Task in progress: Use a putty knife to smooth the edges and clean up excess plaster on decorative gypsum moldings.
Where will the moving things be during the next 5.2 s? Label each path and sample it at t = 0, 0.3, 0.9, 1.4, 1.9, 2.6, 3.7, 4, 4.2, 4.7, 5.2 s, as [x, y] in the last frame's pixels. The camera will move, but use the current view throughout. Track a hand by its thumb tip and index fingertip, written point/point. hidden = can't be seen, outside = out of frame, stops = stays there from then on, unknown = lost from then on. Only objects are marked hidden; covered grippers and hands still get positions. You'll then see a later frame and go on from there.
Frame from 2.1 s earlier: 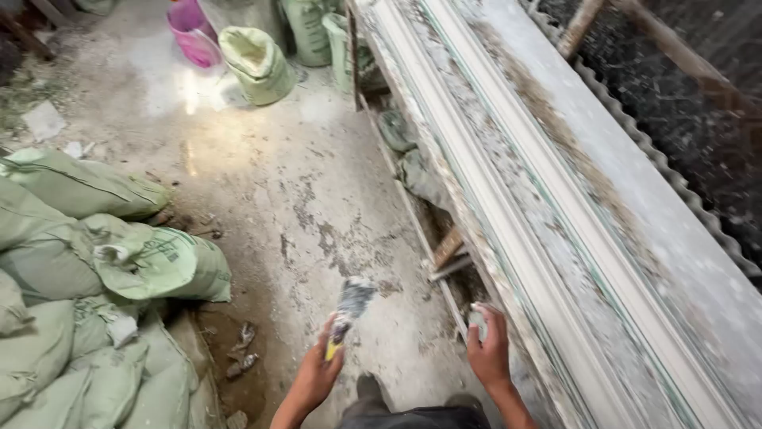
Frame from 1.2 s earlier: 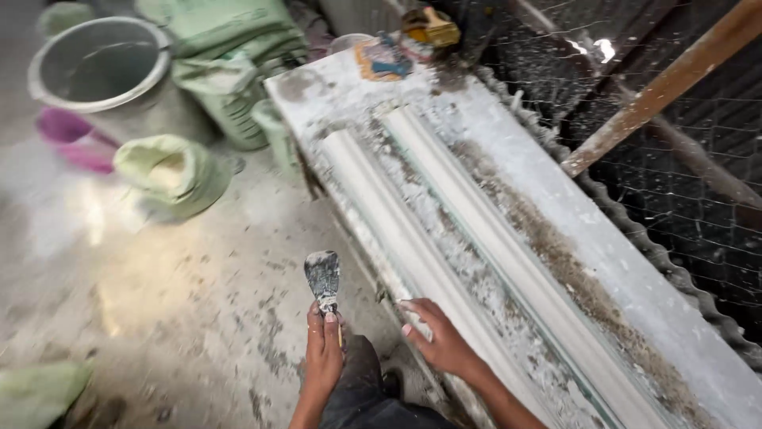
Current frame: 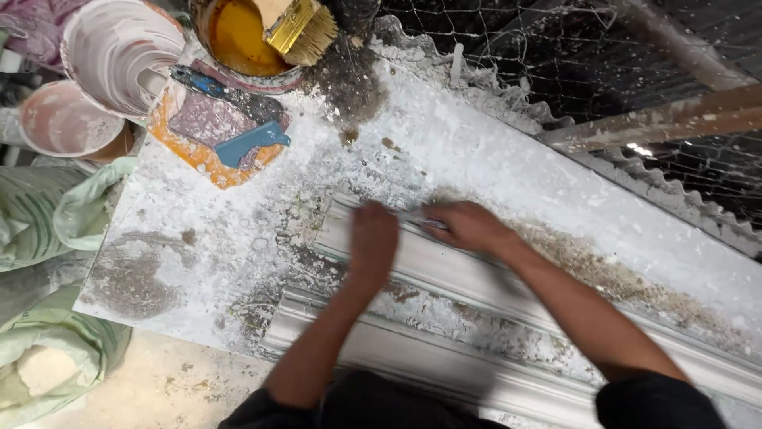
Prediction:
putty knife with a metal blade: [417, 219] [385, 199] [345, 191] [486, 238] [584, 275] [739, 327] outside outside outside outside outside
left hand: [385, 223]/[382, 221] [351, 190]/[343, 165] [336, 196]/[338, 184] [476, 237]/[467, 225] [577, 276]/[560, 262] [743, 330]/[724, 315] outside outside outside outside outside
right hand: [426, 230]/[420, 214] [394, 212]/[388, 189] [530, 324]/[547, 307] [553, 346]/[567, 335] [559, 346]/[578, 334] [740, 426]/[748, 408] outside outside outside outside outside

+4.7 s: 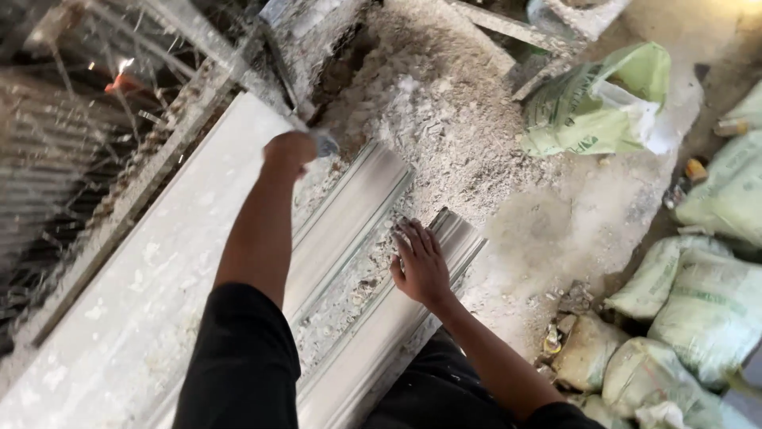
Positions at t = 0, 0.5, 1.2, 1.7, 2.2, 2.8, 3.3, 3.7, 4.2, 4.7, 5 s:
putty knife with a metal blade: [319, 145] [192, 355] outside outside outside outside outside outside outside outside outside
left hand: [318, 139]/[306, 148] [212, 372]/[191, 369] outside outside outside outside outside outside outside outside outside
right hand: [398, 255]/[397, 230] [379, 234]/[371, 211] outside outside outside outside outside outside outside outside outside

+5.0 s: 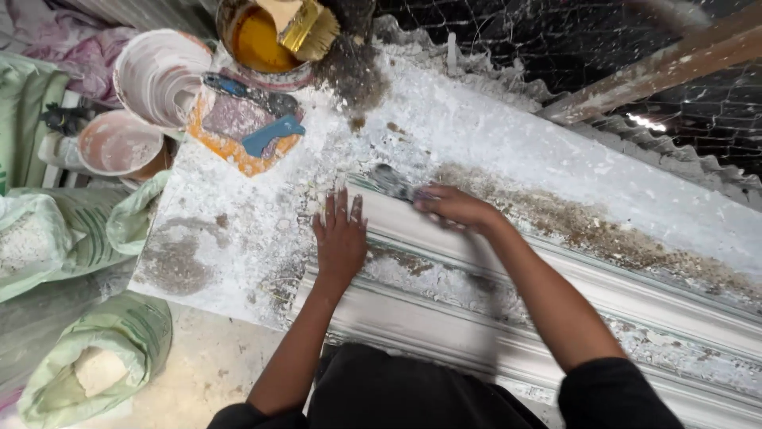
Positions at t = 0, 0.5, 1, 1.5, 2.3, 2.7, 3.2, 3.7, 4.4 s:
putty knife with a metal blade: [401, 187] [397, 183] [386, 165] [394, 184] [467, 222] [384, 190] [489, 222] [527, 225] [479, 199]
left hand: [364, 220]/[357, 196] [367, 226]/[351, 199] [381, 188]/[373, 180] [383, 195]/[380, 180] [442, 222]/[448, 217] [348, 182]/[386, 191] [475, 224]/[464, 219] [511, 227]/[504, 227] [469, 203]/[461, 191]
right hand: [416, 204]/[415, 197] [405, 201]/[404, 190] [421, 268]/[431, 230] [554, 313]/[576, 302] [553, 311]/[576, 299] [553, 310]/[576, 300] [546, 308]/[565, 296] stops

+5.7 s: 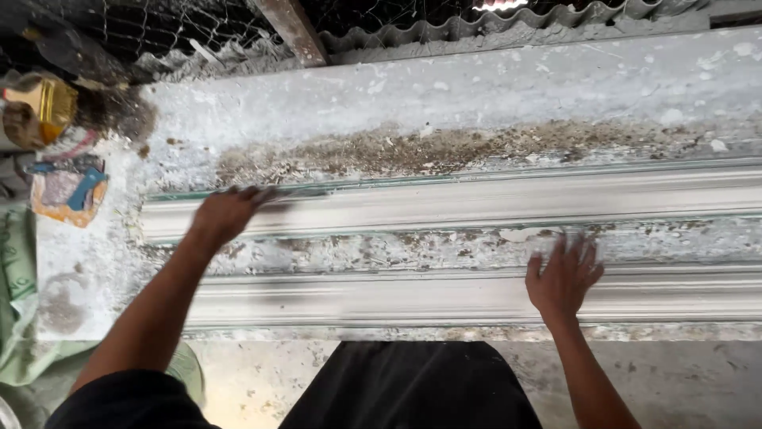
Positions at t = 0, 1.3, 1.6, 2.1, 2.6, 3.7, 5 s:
putty knife with a metal blade: [283, 194] [571, 197] [389, 196] [464, 182] [427, 185] [573, 191] [628, 182]
left hand: [249, 204]/[276, 187] [549, 207]/[547, 204] [366, 200]/[363, 195] [447, 189]/[441, 188] [425, 193]/[412, 178] [534, 198]/[570, 181] [604, 176]/[596, 177]
right hand: [537, 255]/[564, 235] [532, 269]/[546, 248] [532, 272]/[549, 251] [526, 265]/[542, 242] [683, 267]/[707, 246] [708, 256]/[727, 234] [697, 256]/[731, 234]

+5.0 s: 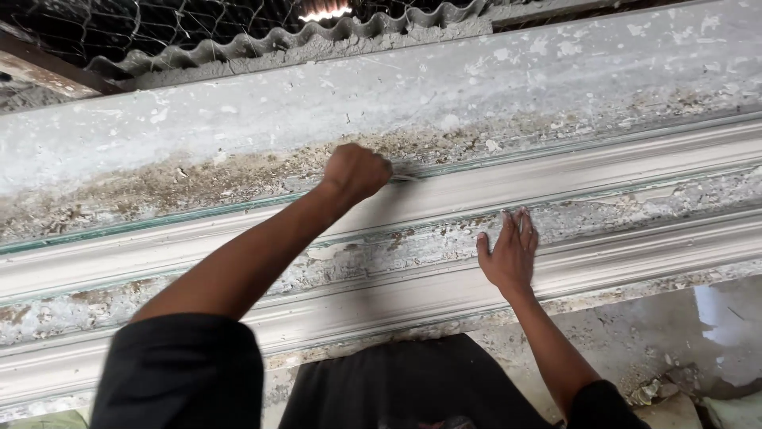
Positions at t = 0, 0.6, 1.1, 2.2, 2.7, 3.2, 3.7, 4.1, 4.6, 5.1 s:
putty knife with a metal blade: [401, 176] [290, 218] [545, 140] [316, 185] [521, 157] [514, 158] [503, 183] [638, 153] [526, 165] [631, 154]
left hand: [376, 173]/[375, 174] [246, 229]/[275, 208] [521, 143]/[516, 145] [298, 202]/[289, 184] [499, 166]/[502, 160] [492, 165]/[482, 165] [465, 191]/[506, 180] [610, 159]/[620, 152] [529, 176]/[507, 167] [624, 164]/[609, 152]
right hand: [482, 235]/[507, 212] [481, 240]/[504, 217] [487, 237]/[512, 211] [594, 221]/[612, 200] [592, 224]/[610, 200] [596, 225]/[619, 205] [597, 227]/[616, 203] [596, 228]/[619, 204] [757, 209]/outside outside

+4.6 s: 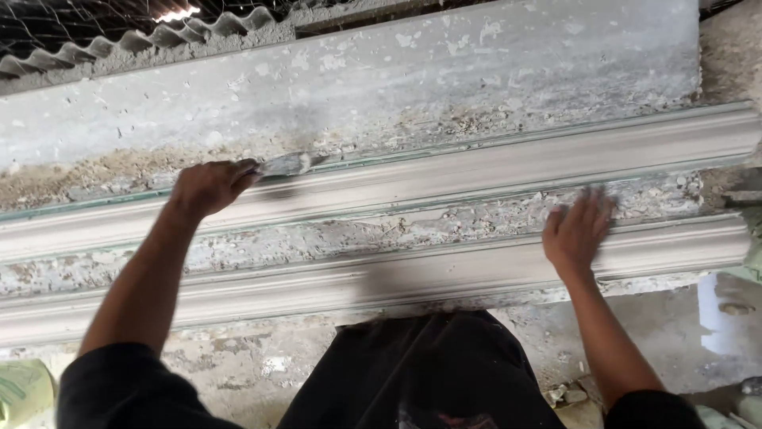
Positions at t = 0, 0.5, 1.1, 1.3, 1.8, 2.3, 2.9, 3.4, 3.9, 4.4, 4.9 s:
putty knife with a metal blade: [276, 167] [403, 151] [528, 128] [484, 150] [552, 142] [404, 171] [559, 133] [621, 126] [528, 157] [743, 127] [713, 126]
left hand: [264, 181]/[264, 168] [387, 163]/[387, 149] [507, 139]/[500, 144] [448, 161]/[475, 139] [521, 150]/[521, 146] [364, 182]/[390, 167] [545, 141]/[539, 129] [591, 140]/[595, 118] [491, 167]/[529, 153] [717, 135]/[711, 132] [682, 130]/[679, 120]
right hand: [551, 210]/[580, 190] [563, 205]/[585, 185] [567, 204]/[591, 184] [571, 204]/[594, 184] [566, 200]/[594, 182] [561, 201]/[592, 186] [653, 203]/[675, 179] [711, 197]/[733, 177] [722, 198]/[753, 174] [724, 201]/[749, 176] [721, 197]/[747, 173]

